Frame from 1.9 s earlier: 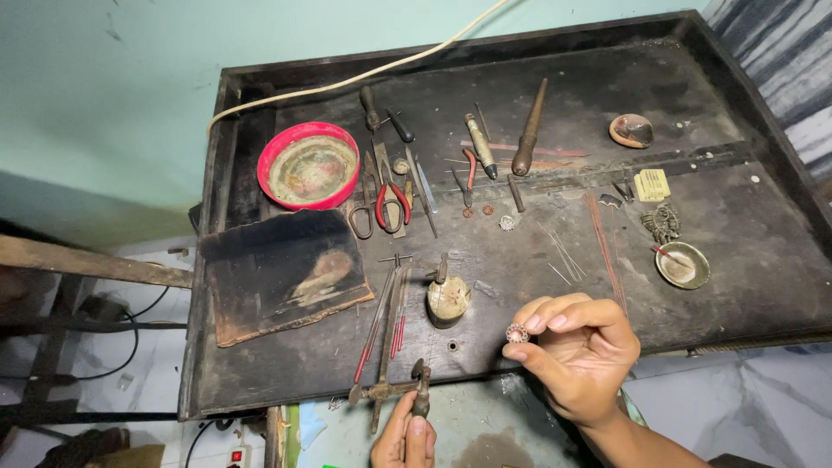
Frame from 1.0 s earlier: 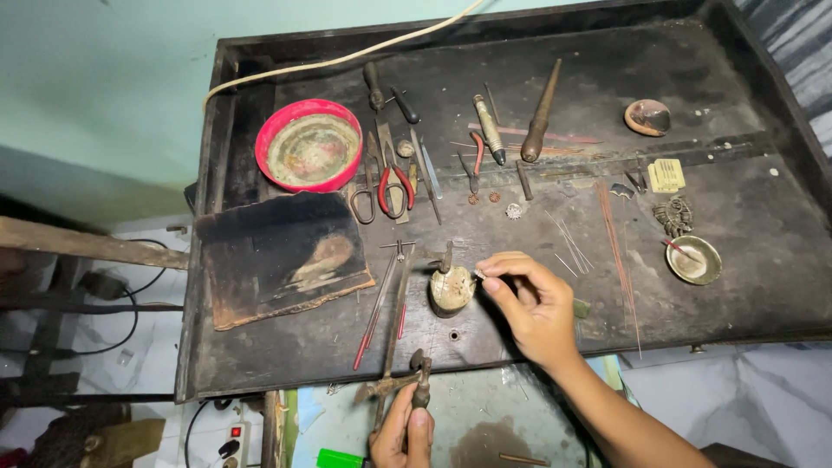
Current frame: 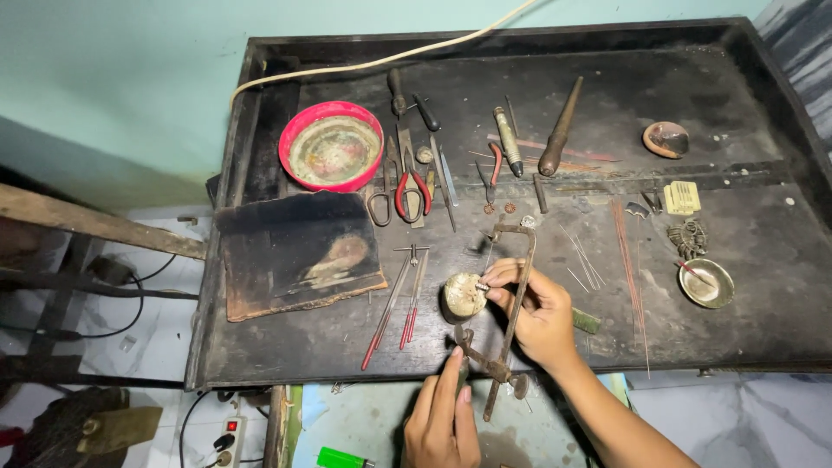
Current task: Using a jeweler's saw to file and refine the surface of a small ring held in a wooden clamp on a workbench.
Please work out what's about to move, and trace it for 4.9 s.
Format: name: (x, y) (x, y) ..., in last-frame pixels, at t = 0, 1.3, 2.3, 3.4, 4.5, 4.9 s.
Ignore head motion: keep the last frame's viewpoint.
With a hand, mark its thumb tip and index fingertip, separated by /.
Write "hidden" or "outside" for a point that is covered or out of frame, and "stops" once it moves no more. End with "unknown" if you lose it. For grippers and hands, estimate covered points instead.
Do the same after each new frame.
jeweler's saw: (506, 333) (516, 316) (511, 303) (510, 316) (509, 356) (521, 336)
left hand: (461, 390)/(459, 350) (472, 375)/(468, 334) (478, 371)/(471, 331) (472, 378)/(467, 343) (459, 418)/(462, 382) (469, 394)/(468, 358)

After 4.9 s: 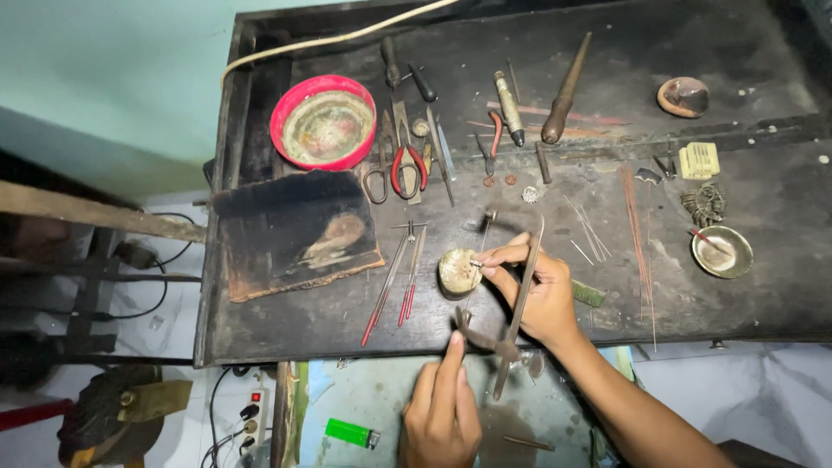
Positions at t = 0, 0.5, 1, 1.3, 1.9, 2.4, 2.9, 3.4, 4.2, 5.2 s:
jeweler's saw: (511, 313) (513, 318) (501, 346) (489, 336) (446, 310) (428, 306) (419, 320) (426, 313) (515, 337) (514, 340)
left hand: (458, 372)/(457, 337) (456, 378)/(456, 344) (444, 408)/(453, 391) (450, 393)/(447, 361) (455, 375)/(457, 345) (450, 378)/(455, 346) (448, 395)/(452, 363) (451, 388)/(451, 354) (450, 388)/(456, 364) (450, 388)/(452, 362)

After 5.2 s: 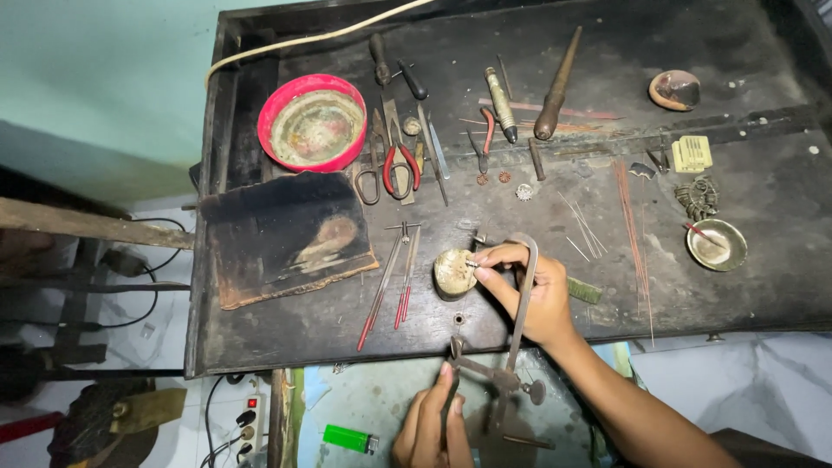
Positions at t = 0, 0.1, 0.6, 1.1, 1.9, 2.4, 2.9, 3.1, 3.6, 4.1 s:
jeweler's saw: (512, 343) (510, 343) (460, 340) (413, 331) (407, 325) (406, 323) (416, 330) (512, 345) (516, 300) (519, 302)
small metal ring: (471, 264) (471, 264) (471, 264) (533, 295) (545, 325) (540, 314) (520, 286) (492, 249) (471, 265) (471, 264)
left hand: (448, 394)/(450, 367) (445, 396)/(449, 368) (440, 417)/(429, 379) (435, 400)/(435, 370) (437, 396)/(436, 368) (437, 395)/(436, 368) (436, 400)/(432, 368) (440, 397)/(441, 367) (448, 360)/(448, 332) (455, 361)/(452, 324)
right hand: (478, 270)/(484, 265) (478, 270)/(484, 265) (481, 271)/(485, 271) (528, 307)/(567, 300) (532, 339)/(566, 335) (556, 324)/(556, 313) (534, 294)/(531, 287) (502, 258)/(502, 252) (480, 265)/(480, 266) (479, 267)/(482, 266)

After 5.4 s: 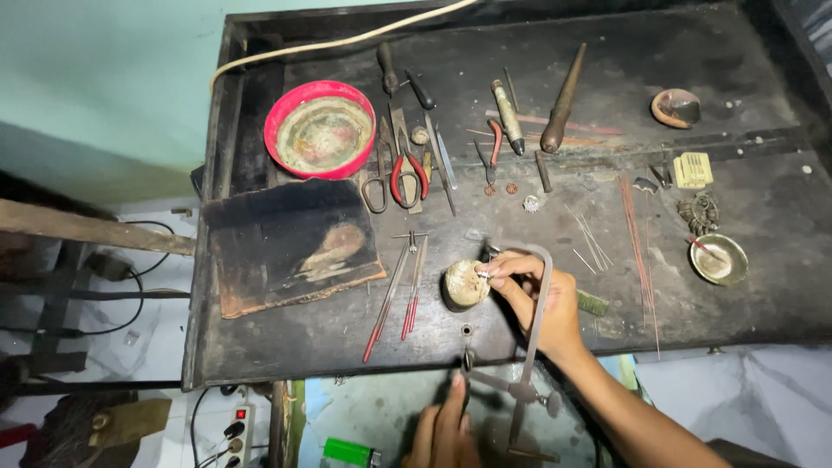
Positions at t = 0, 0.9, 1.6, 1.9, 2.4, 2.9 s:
jeweler's saw: (526, 354) (526, 357) (527, 358) (522, 363) (472, 348) (414, 339)
left hand: (457, 415)/(463, 379) (454, 419)/(460, 385) (457, 420)/(461, 384) (455, 427)/(456, 391) (446, 420)/(433, 385) (439, 406)/(441, 376)
right hand: (494, 277)/(497, 276) (494, 277)/(497, 276) (494, 274)/(497, 277) (493, 275)/(497, 276) (495, 276)/(508, 263) (497, 278)/(516, 267)

